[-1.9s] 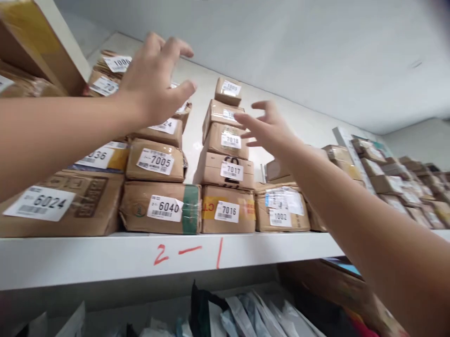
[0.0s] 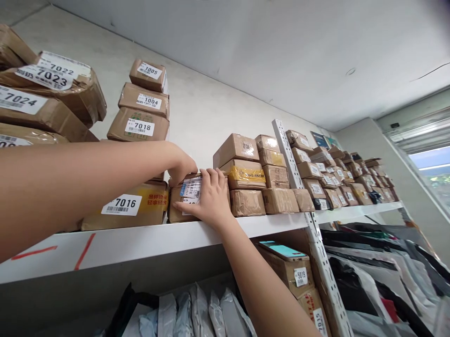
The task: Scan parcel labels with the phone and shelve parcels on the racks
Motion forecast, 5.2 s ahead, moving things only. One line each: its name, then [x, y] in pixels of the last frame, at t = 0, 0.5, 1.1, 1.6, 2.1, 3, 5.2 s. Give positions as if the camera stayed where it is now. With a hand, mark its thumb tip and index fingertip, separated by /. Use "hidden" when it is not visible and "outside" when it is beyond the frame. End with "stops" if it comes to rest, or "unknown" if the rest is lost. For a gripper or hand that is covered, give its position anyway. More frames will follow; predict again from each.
cardboard box labeled 1002: [193, 198] [197, 198] [208, 195] [215, 192] [210, 192] [199, 195] [206, 188]
smartphone with teal back: [283, 250] [283, 250] [283, 250] hidden hidden hidden outside
left hand: [171, 184]/[186, 182] [169, 185]/[192, 178] [169, 173]/[191, 173] [202, 233]/[203, 152] [193, 229]/[201, 168] [199, 219]/[202, 176] unknown
right hand: [176, 203]/[201, 170] [194, 210]/[222, 182] [202, 220]/[226, 168] [222, 204]/[208, 153] [212, 200]/[208, 152] [203, 227]/[210, 169] outside

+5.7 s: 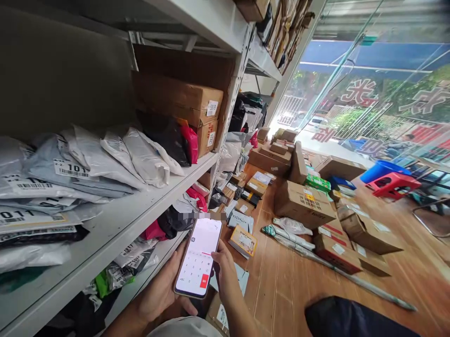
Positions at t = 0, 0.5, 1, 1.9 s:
left hand: [178, 249]/[192, 236] [180, 256]/[193, 239] [177, 260]/[187, 243] [175, 261]/[181, 242]
right hand: [209, 255]/[206, 238] [207, 264]/[208, 241] [209, 269]/[202, 242] [201, 271]/[197, 240]

